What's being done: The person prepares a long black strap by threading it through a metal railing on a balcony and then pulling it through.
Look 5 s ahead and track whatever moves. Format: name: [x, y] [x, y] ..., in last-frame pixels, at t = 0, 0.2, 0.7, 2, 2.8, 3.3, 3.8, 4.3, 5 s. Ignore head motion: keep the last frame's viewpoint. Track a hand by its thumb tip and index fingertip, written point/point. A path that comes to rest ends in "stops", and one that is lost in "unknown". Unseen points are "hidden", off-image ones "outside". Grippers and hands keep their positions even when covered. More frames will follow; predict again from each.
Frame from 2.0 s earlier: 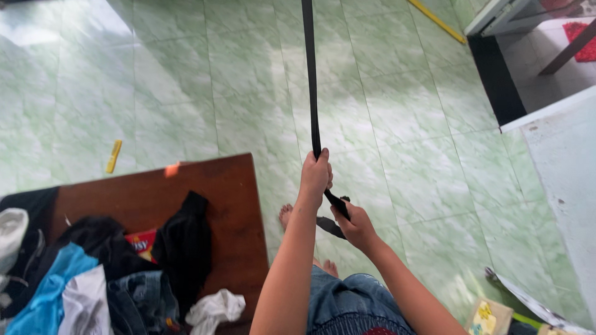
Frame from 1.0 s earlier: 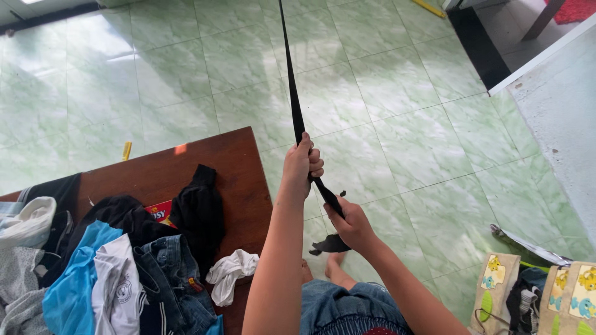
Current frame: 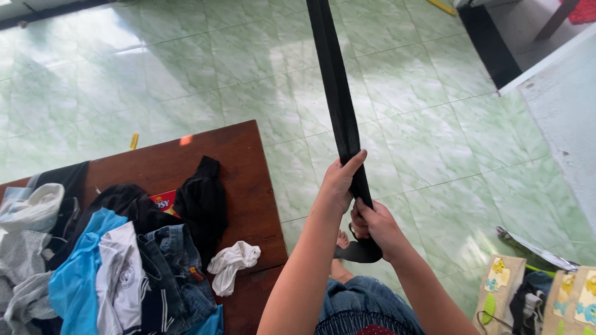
long black strap: [346, 126] [346, 127] [297, 147] [345, 134] [294, 45] [297, 62] [321, 46] [302, 27] outside
left hand: [364, 150]/[362, 156] [362, 156]/[362, 160] [361, 206]/[361, 206] [273, 82]/[284, 86] [332, 90]/[328, 96] [327, 60]/[343, 39] [304, 54]/[308, 38] [254, 33]/[256, 27] outside
right hand: [359, 198]/[360, 214] [357, 195]/[356, 206] [370, 236]/[369, 247] [398, 198]/[401, 204] [330, 106]/[328, 79] [360, 77]/[352, 64] [343, 41]/[338, 34] [365, 22]/[356, 15] outside

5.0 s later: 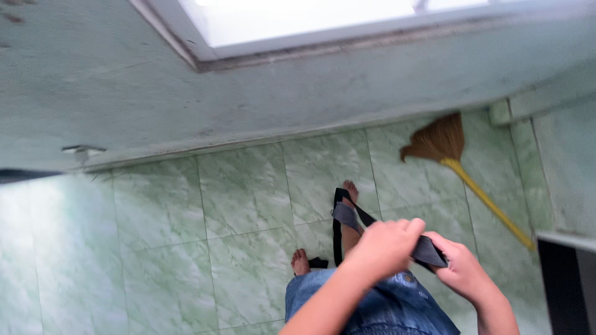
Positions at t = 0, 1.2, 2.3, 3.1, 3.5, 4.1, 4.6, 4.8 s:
long black strap: [359, 216] outside outside outside outside [411, 23] [395, 29] [378, 46]
left hand: [404, 247]/[408, 232] outside outside [379, 7]/outside [430, 20]/[431, 4] [404, 32]/[412, 38] [387, 86]/[367, 83] [373, 119]/[350, 107]
right hand: [434, 263]/[421, 235] outside outside outside outside outside [372, 86]/[380, 58] [363, 113]/[351, 108]

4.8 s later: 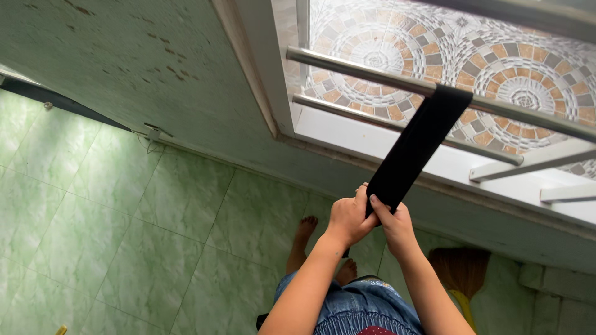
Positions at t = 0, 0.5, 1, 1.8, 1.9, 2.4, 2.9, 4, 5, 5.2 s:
long black strap: [415, 151] [406, 156] [390, 217] outside outside outside outside outside outside outside
left hand: [381, 208]/[367, 187] [385, 243]/[366, 217] [339, 324]/[327, 291] outside outside outside outside outside outside outside
right hand: [374, 199]/[368, 188] [375, 233]/[371, 221] [333, 306]/[335, 298] outside outside outside outside outside outside outside

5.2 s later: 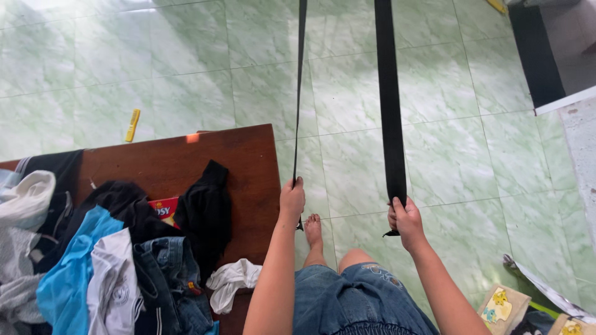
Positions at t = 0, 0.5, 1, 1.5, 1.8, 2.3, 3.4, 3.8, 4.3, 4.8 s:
long black strap: [391, 116] [411, 149] [403, 185] [406, 229] [419, 251] [413, 240] [378, 214] [390, 197] [419, 162] [403, 176]
left hand: [301, 178]/[303, 188] [310, 218]/[311, 227] [295, 244]/[295, 254] [284, 265]/[284, 276] [310, 266]/[305, 283] [387, 307]/[378, 305] [399, 291]/[385, 286] [400, 275]/[400, 283] [417, 281]/[414, 279] [413, 271]/[411, 277]
right hand: [395, 198]/[393, 205] [416, 225]/[411, 230] [408, 253]/[402, 256] [412, 300]/[405, 301] outside outside outside/[381, 321] [424, 233]/[390, 229] [413, 226]/[418, 240] [406, 222]/[410, 235]

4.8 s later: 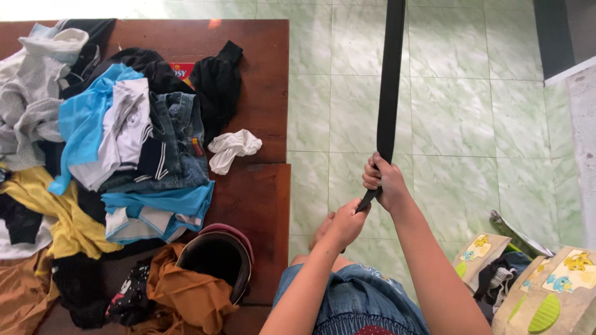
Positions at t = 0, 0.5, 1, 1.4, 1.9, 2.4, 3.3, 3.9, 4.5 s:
long black strap: [388, 107] [393, 102] [384, 110] [387, 110] [378, 114] [366, 130] [365, 124] [378, 120] [391, 123]
left hand: [369, 208]/[364, 215] [375, 208]/[370, 215] [373, 214]/[370, 218] [374, 214]/[371, 219] [370, 212]/[368, 222] [356, 205]/[355, 226] [359, 205]/[353, 223] [370, 212]/[360, 228] [381, 222]/[368, 235]
right hand: [377, 154]/[376, 167] [384, 149]/[380, 163] [382, 154]/[379, 167] [385, 154]/[382, 167] [389, 149]/[374, 166] [360, 162]/[361, 164] [360, 158]/[359, 161] [378, 164]/[371, 166] [393, 173]/[389, 174]

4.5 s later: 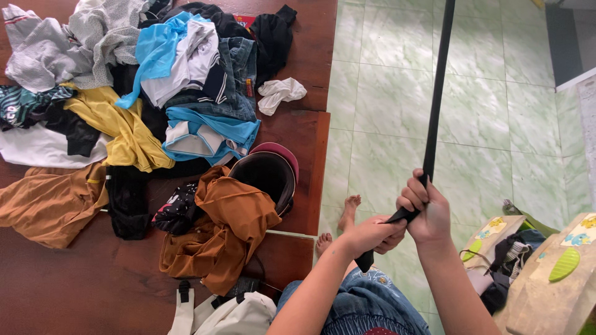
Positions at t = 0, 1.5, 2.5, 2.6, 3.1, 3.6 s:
long black strap: [434, 126] [415, 125] hidden hidden hidden hidden
left hand: [405, 223]/[390, 233] [405, 176]/[411, 191] [383, 217]/[385, 225] [379, 225]/[379, 233] [369, 257]/[374, 256] [374, 284]/[384, 269]
right hand: [425, 176]/[421, 176] [403, 195]/[401, 207] [375, 227]/[369, 216] [371, 234]/[364, 225] [358, 264]/[360, 252] [365, 277]/[362, 277]

